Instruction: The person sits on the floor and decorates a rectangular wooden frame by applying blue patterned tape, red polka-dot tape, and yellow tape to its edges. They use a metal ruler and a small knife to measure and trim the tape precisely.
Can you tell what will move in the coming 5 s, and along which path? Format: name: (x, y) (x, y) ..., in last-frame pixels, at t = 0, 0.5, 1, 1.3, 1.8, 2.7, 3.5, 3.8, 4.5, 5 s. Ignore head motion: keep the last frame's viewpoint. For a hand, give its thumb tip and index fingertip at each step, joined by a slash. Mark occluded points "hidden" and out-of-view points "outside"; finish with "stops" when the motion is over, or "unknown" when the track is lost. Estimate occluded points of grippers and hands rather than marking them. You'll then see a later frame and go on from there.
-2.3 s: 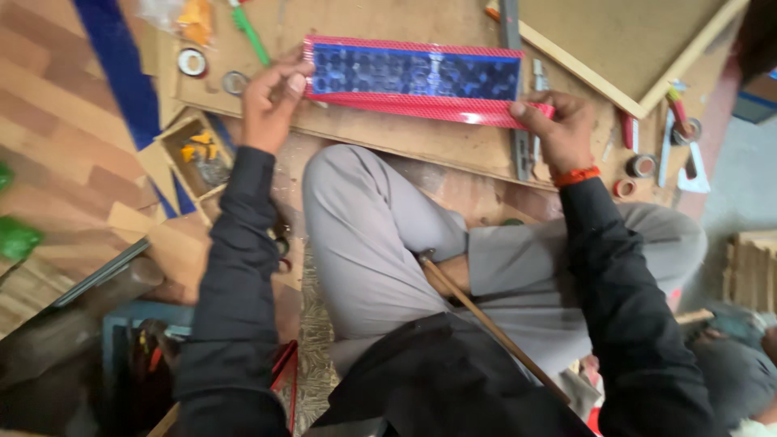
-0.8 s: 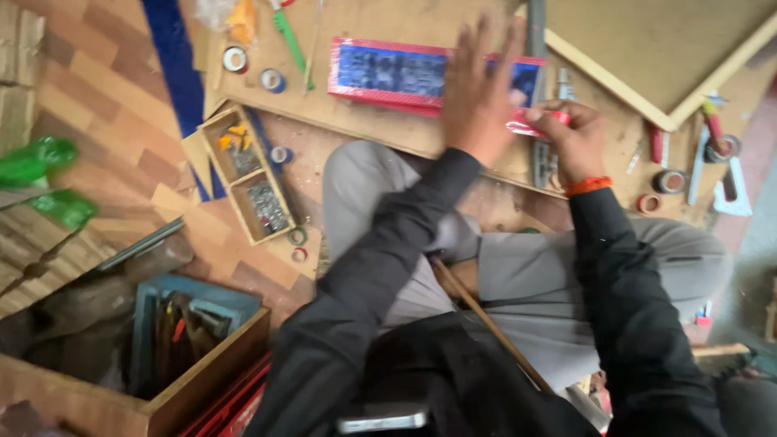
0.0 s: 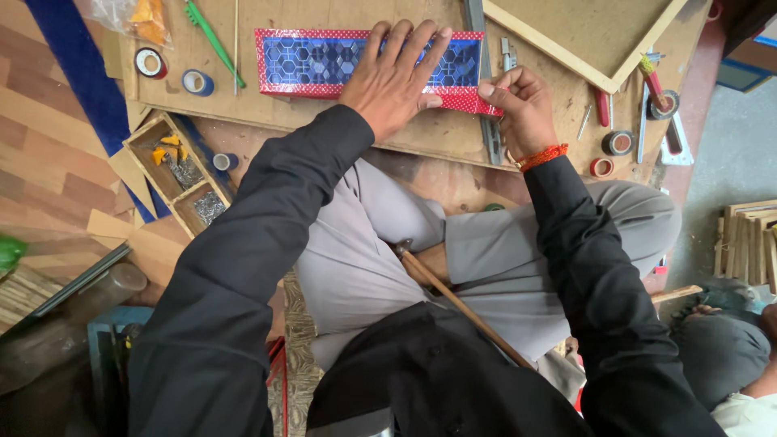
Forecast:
rectangular wooden frame with blue patterned face and red edging: (370, 63) (370, 63) (366, 63) (369, 64) (369, 67) (384, 21) (380, 22) (391, 37) (399, 61) (403, 70)
roll of red polka-dot tape: (495, 103) hidden hidden hidden hidden hidden (400, 152) (406, 150) (483, 131) (481, 121)
left hand: (434, 102)/(444, 26) (436, 100)/(447, 28) (461, 101)/outside (416, 99)/(423, 13) (272, 92)/(263, 47) outside (387, 122)/(402, 89) (381, 140)/(409, 118) (415, 146)/(402, 139) (408, 135)/(400, 138)
right hand: (487, 87)/(502, 88) (453, 97)/(462, 16) (465, 99)/(454, 30) (471, 100)/(449, 26) (469, 100)/(449, 25) (395, 141)/(416, 67) (407, 157)/(450, 108) (401, 165)/(414, 148) (454, 133)/(488, 138) (454, 120)/(482, 131)

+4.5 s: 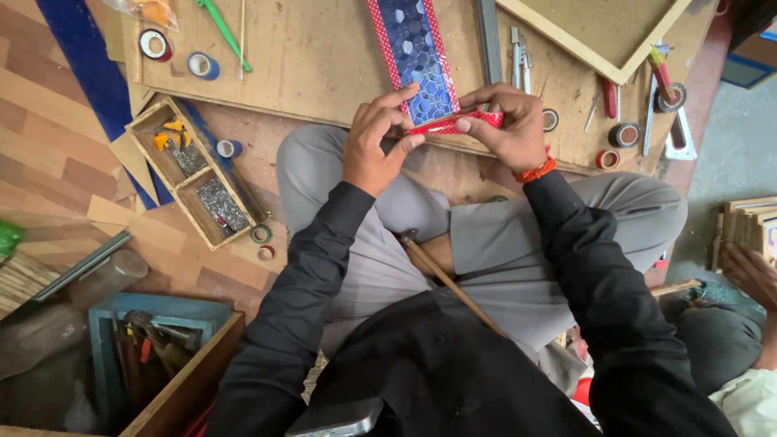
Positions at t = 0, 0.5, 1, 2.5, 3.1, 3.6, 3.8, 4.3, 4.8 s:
roll of red polka-dot tape: (490, 120) (488, 110) (489, 106) hidden hidden (468, 106) (468, 106) (468, 106) (467, 97)
thin metal knife blade: (242, 36) (242, 36) (242, 36) (242, 36) (242, 36) (242, 36) outside (531, 153) (544, 136)
left hand: (422, 134)/(409, 127) (416, 123)/(407, 125) (446, 106)/(407, 81) (401, 131)/(413, 105) (407, 149)/(416, 112) (249, 34)/(240, 11) (252, 20)/(247, 3) (468, 127)/(463, 111) (467, 108)/(480, 80)
right hand: (461, 121)/(495, 127) (461, 110)/(488, 121) (469, 105)/(475, 115) (455, 89)/(422, 59) (421, 119)/(432, 75) (472, 134)/(490, 106) (523, 138)/(533, 127) (503, 136)/(502, 119) (467, 153)/(473, 141)

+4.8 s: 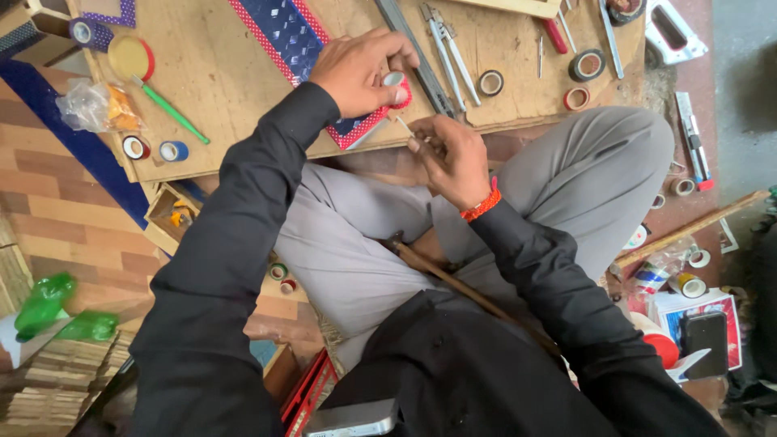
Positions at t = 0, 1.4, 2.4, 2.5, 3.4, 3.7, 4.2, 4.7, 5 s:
rectangular wooden frame with blue patterned face and red edging: (297, 51) (297, 51) (295, 53) (295, 53) (298, 62) (300, 77) (292, 75) (280, 56) (277, 52)
roll of red polka-dot tape: (396, 90) (261, 46) (225, 115) stops
thin metal knife blade: (407, 127) (419, 127) (427, 114) (425, 114) (406, 133) (323, 164) (334, 1) outside outside
left hand: (402, 99)/(404, 67) (268, 55)/(253, 39) (387, 114)/(374, 97) (378, 104)/(375, 86) (335, 150)/(319, 117) (346, 151)/(322, 143) (345, 151)/(319, 136) (343, 158)/(343, 143) (343, 158)/(341, 143)
right hand: (415, 143)/(417, 130) (423, 127)/(426, 118) (422, 123)/(423, 113) (422, 124)/(424, 115) (421, 115)/(417, 105) (362, 148)/(354, 138) (355, 145)/(359, 137) outside outside

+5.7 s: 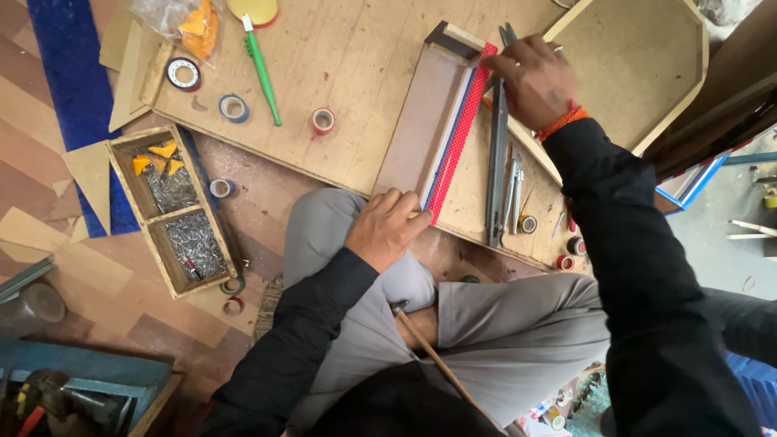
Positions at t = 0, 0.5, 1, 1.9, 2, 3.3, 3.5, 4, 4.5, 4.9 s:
rectangular wooden frame with blue patterned face and red edging: (435, 124) (428, 125) (409, 123) (469, 149) (484, 142) (445, 122) (443, 146) stops
roll of red polka-dot tape: (323, 121) (323, 121) (323, 121) (322, 119) (327, 131) (355, 211) (359, 211) (382, 230) (403, 219) (403, 217)
thin metal knife blade: (556, 50) (525, 94) stops
left hand: (413, 226)/(425, 216) (411, 226)/(424, 214) (412, 218)/(418, 210) (330, 128)/(326, 97) (336, 138)/(328, 115) (363, 220)/(345, 180) (372, 218)/(348, 172) (370, 217)/(360, 220) (353, 178)/(343, 178) (351, 177)/(342, 178)
right hand: (509, 70)/(489, 61) (484, 183)/(449, 168) (484, 124)/(464, 115) (423, 230)/(431, 191) (423, 222)/(429, 198) (409, 128)/(434, 100) (417, 160)/(445, 126) (386, 243)/(399, 228) (396, 231)/(400, 211) (397, 229)/(400, 208)

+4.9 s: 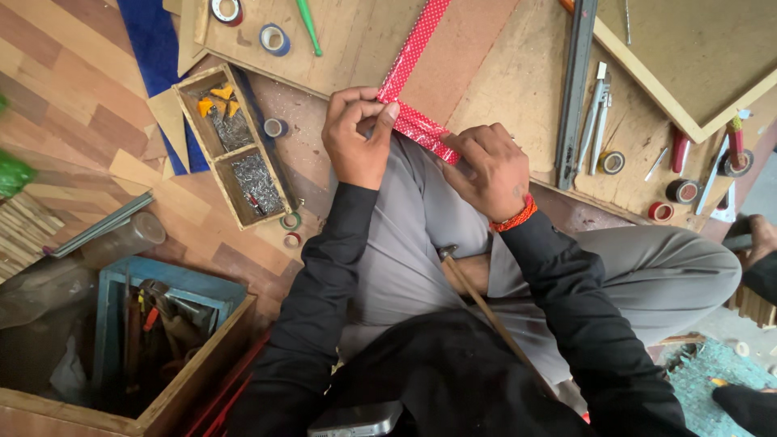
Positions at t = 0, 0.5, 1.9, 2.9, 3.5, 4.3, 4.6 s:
rectangular wooden frame with blue patterned face and red edging: (443, 58) (443, 58) (465, 19) (457, 51) (457, 51) (457, 51) (460, 18)
roll of red polka-dot tape: (452, 151) (444, 147) (451, 141) (449, 136) (452, 143) (492, 200) (451, 214)
thin metal knife blade: (628, 22) (628, 22) (628, 22) (554, 35) (478, 101) (697, 16) (697, 16)
left hand: (394, 107)/(385, 109) (441, 123)/(371, 68) (390, 73)/(392, 67) (458, 137)/(431, 105) (462, 142)/(429, 103) (501, 210)/(463, 145) (462, 226)/(434, 168)
right hand: (444, 164)/(446, 140) (440, 169)/(445, 143) (385, 91)/(397, 61) (555, 55)/(553, 33) (467, 104)/(482, 83) (547, 29)/outside outside

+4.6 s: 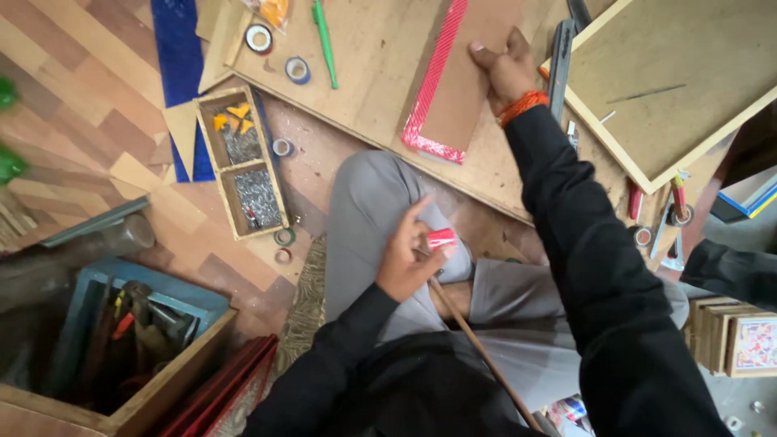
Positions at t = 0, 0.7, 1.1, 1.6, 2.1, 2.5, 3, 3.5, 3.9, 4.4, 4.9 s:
rectangular wooden frame with blue patterned face and red edging: (461, 70) (462, 83) (460, 96) (460, 96) (460, 96) (460, 96) (460, 96) (458, 90) (461, 82) (466, 92) (466, 92)
roll of red polka-dot tape: (441, 239) (403, 173) (423, 196) (460, 198) (460, 198) (460, 183) (457, 183) (449, 178) (449, 178) (449, 178) (456, 173)
thin metal knife blade: (646, 92) (646, 92) (646, 92) (646, 92) (646, 92) (646, 92) (646, 92) (646, 92) (646, 92) (646, 92) (666, 90)
left hand: (450, 251)/(427, 197) (406, 186)/(396, 167) (426, 207)/(418, 196) (394, 153)/(382, 159) (403, 147)/(387, 155) (433, 147)/(389, 123) (404, 125)/(387, 91) (407, 122)/(405, 114) (406, 119)/(411, 113) (397, 148)/(385, 121) (459, 173)/(417, 145)
right hand: (469, 36)/(479, 11) (441, 82)/(415, 64) (428, 208)/(436, 184) (451, 210)/(453, 191) (454, 210)/(450, 182) (456, 202)/(453, 173) (453, 201)/(454, 171) (432, 160)/(437, 129) (426, 157)/(413, 97) (529, 84)/(530, 73) (609, 120)/(603, 115)

